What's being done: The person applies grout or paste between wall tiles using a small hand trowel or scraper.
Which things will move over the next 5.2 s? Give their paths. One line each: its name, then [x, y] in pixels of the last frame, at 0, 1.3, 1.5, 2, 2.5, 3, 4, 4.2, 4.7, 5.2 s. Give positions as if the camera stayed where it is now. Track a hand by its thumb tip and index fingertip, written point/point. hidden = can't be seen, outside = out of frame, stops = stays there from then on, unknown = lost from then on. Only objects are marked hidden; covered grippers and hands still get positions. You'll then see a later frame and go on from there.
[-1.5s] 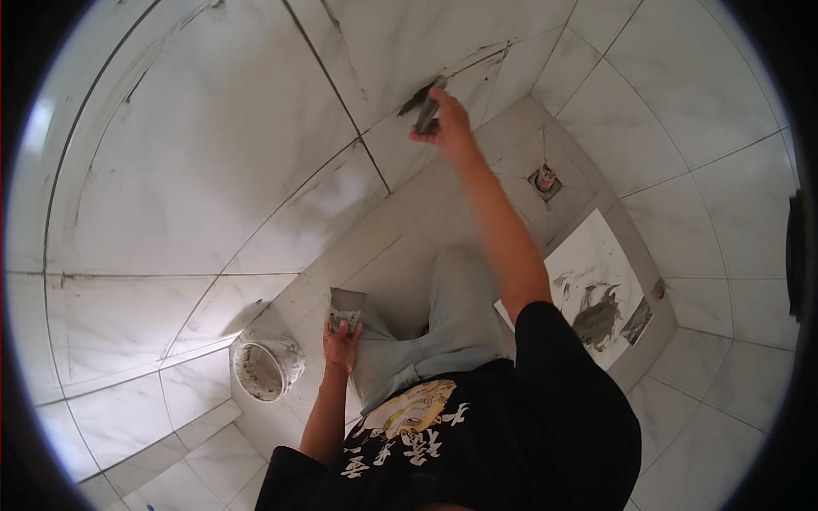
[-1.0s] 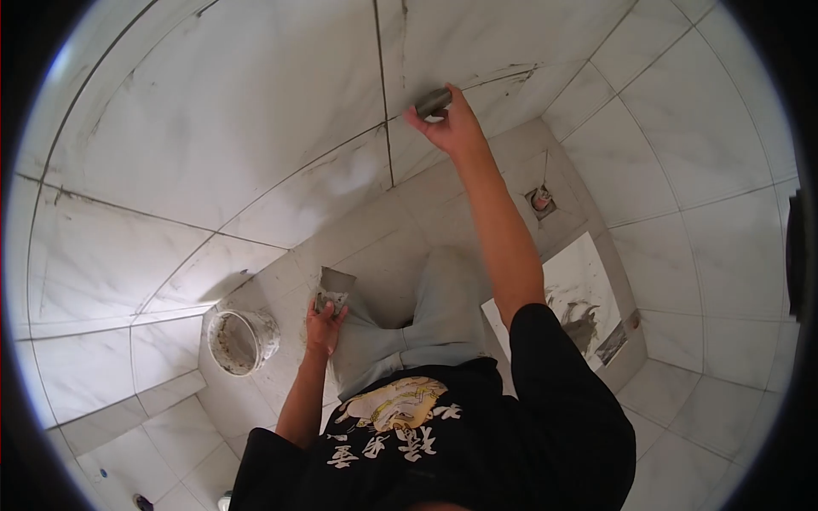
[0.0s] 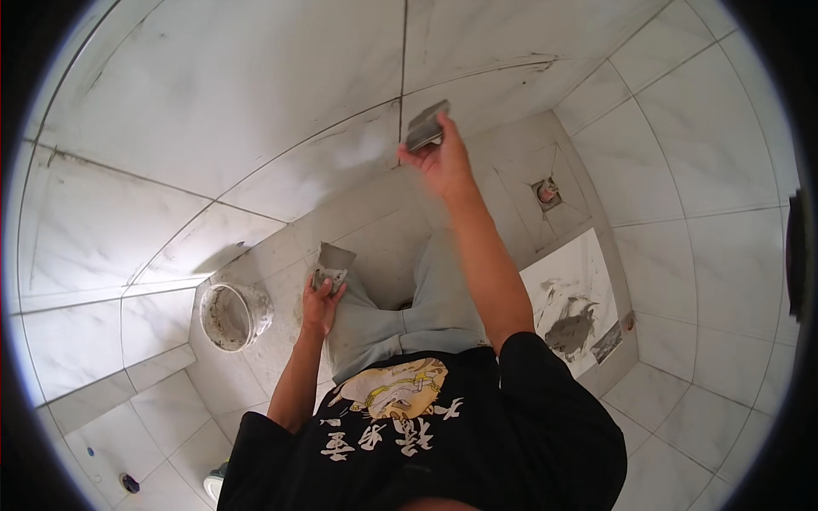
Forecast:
dark grout scraper: [427, 125] [403, 224] [449, 188] [565, 73] [483, 82] [553, 76] [558, 76] [545, 75] [463, 95] [554, 79]
grout-covered metal scraper: [332, 266] [336, 233] [327, 220] [339, 277] [347, 274] stops
left hand: [329, 280]/[324, 266] [319, 246]/[330, 234] [313, 237]/[322, 220] [329, 286]/[332, 277] [338, 283]/[338, 274] stops
right hand: [434, 111]/[417, 119] [413, 251]/[386, 220] [459, 196]/[452, 163] [571, 67]/[561, 66] [485, 89]/[491, 84] [556, 75]/[544, 77] [572, 69]/[556, 72] [559, 68]/[540, 74] [482, 84]/[461, 99] [559, 73]/[546, 81]

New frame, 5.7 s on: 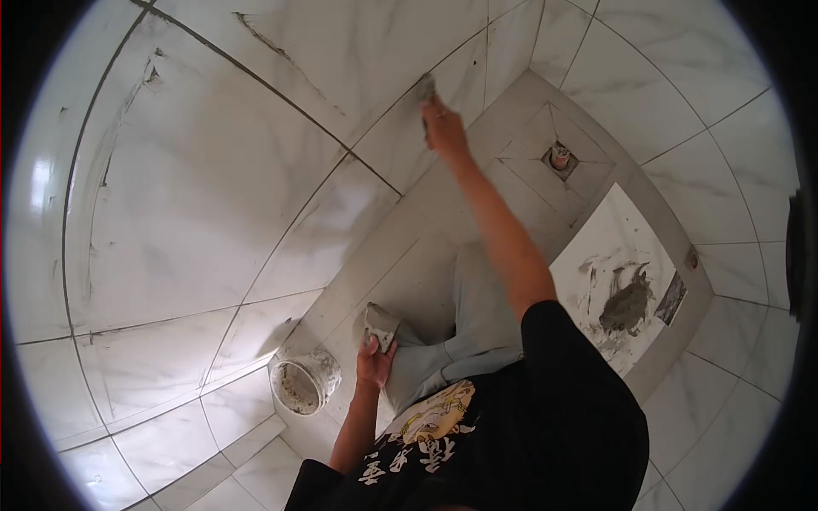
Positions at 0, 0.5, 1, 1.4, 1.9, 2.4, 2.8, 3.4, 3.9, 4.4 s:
dark grout scraper: [427, 102] [504, 63] [487, 81] [465, 57] [306, 240] [352, 206] [334, 330] [452, 393] [554, 283] [529, 127]
grout-covered metal scraper: [380, 326] [380, 326] [378, 326] [374, 329] [372, 337] [366, 338] [313, 334] [381, 376] [493, 262] [489, 228]
left hand: [374, 339]/[371, 325] [375, 338]/[371, 325] [372, 339]/[369, 326] [367, 344]/[366, 329] [365, 350]/[362, 334] [358, 351]/[356, 338] [303, 346]/[305, 328] [366, 389]/[349, 389] [474, 275]/[475, 283] [485, 235]/[478, 233]
right hand: [420, 104]/[425, 98] [506, 56]/[496, 70] [496, 70]/[483, 86] [470, 44]/[463, 63] [313, 231]/[317, 240] [374, 192]/[355, 209] [370, 352]/[331, 318] [490, 361]/[422, 388] [575, 255]/[537, 272] [547, 132]/[526, 123]

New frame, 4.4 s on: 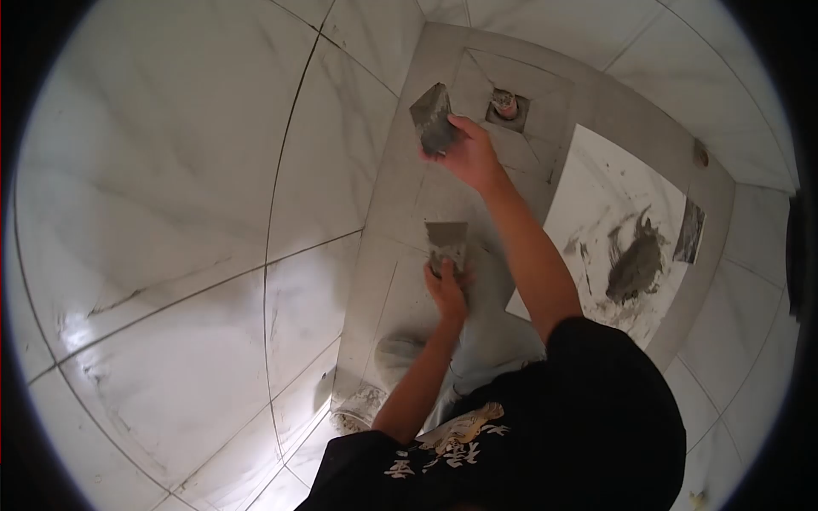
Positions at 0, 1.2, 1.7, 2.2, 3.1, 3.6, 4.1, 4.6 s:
dark grout scraper: [433, 119] [378, 98] [406, 92] [395, 102] [378, 56] [362, 112] [406, 93] [406, 93]
right hand: [455, 116]/[430, 114] [376, 102]/[385, 98] [409, 82]/[405, 91] [398, 97]/[395, 104] [388, 40]/[377, 58] [355, 113]/[369, 105] [408, 80]/[404, 93] [410, 81]/[404, 91]

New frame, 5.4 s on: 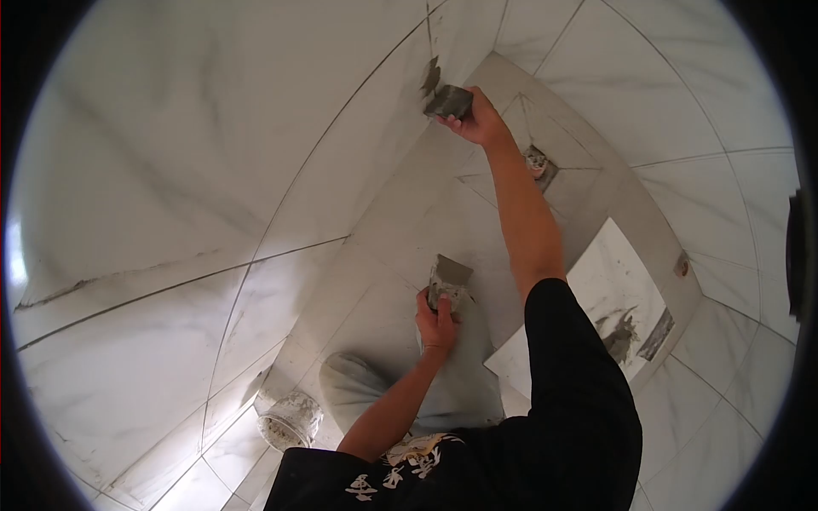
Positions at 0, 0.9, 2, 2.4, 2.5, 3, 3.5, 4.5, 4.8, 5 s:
dark grout scraper: [449, 102] [428, 46] [490, 7] [462, 40] [454, 28] outside [451, 13] outside outside outside
grout-covered metal scraper: [449, 282] [447, 286] [448, 287] [449, 288] [448, 290] [399, 319] [337, 379] stops
left hand: [445, 295]/[438, 289] [445, 297]/[436, 291] [445, 298]/[436, 291] [446, 300]/[439, 292] [446, 301]/[438, 292] [395, 332]/[391, 322] [336, 391]/[338, 384] stops
right hand: [463, 89]/[443, 97] [417, 63]/[436, 53] outside/[469, 3] [467, 20]/[449, 39] outside/[448, 20] outside outside/[452, 3] unknown

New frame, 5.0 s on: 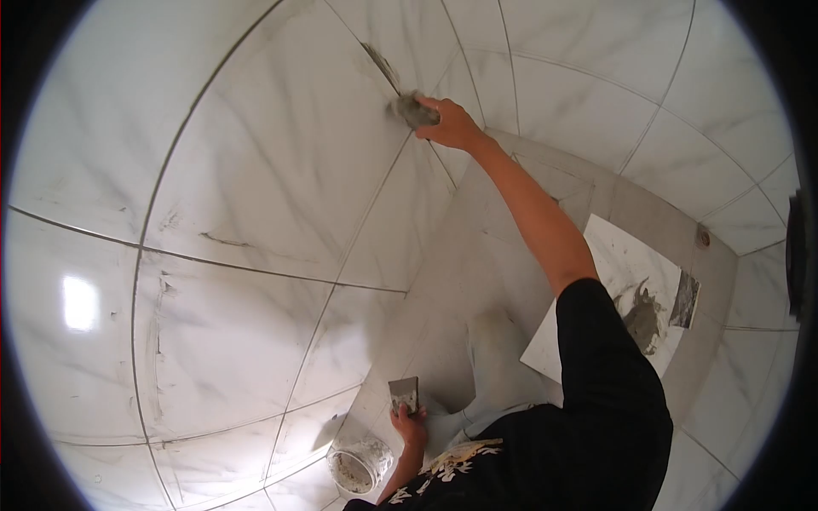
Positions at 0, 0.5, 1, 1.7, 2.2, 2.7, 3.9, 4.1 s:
dark grout scraper: [415, 111] [344, 25] outside [335, 4] [316, 4] outside outside hidden
right hand: [413, 131]/[412, 95] [325, 33]/[360, 29] [336, 19]/outside [343, 29]/outside [310, 23]/outside [329, 4]/outside [342, 2]/outside outside

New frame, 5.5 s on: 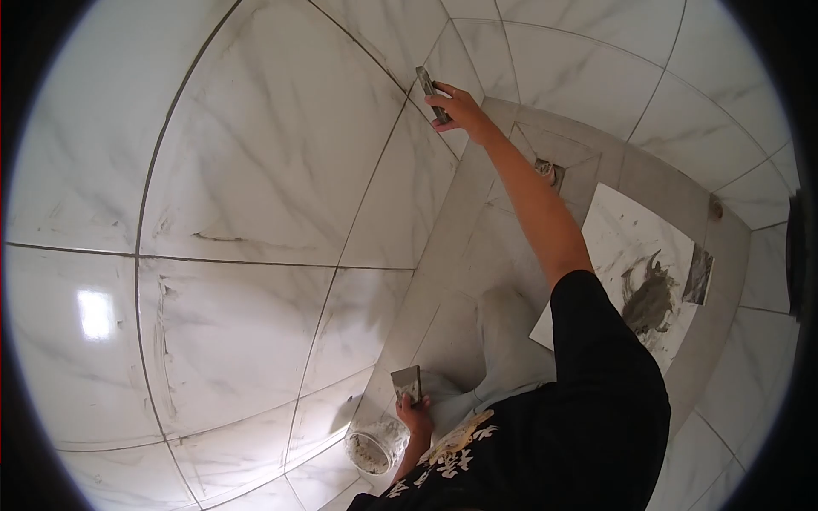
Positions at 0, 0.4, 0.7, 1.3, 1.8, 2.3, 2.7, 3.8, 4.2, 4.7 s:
dark grout scraper: [431, 93] [418, 120] [418, 103] outside [382, 219] [428, 261] [415, 78] [432, 117] [414, 91] [323, 26]
grout-covered metal scraper: [406, 385] [408, 383] [405, 384] [402, 386] [404, 377] [373, 354] [387, 372] [390, 375] [386, 381] [391, 370]
left hand: [404, 394]/[405, 392] [405, 392]/[406, 389] [402, 393]/[405, 390] [400, 396]/[404, 392] [387, 388]/[394, 378] [359, 366]/[361, 353] [373, 380]/[379, 370] [378, 383]/[383, 373] [375, 389]/[379, 379] [380, 380]/[385, 369]
right hand: [422, 102]/[429, 89] [412, 118]/[416, 117] [419, 85]/[414, 98] outside [408, 221]/[377, 218] [440, 275]/[422, 244] [409, 95]/[420, 71] [427, 98]/[425, 113] [410, 71]/[413, 85] outside/[319, 1]

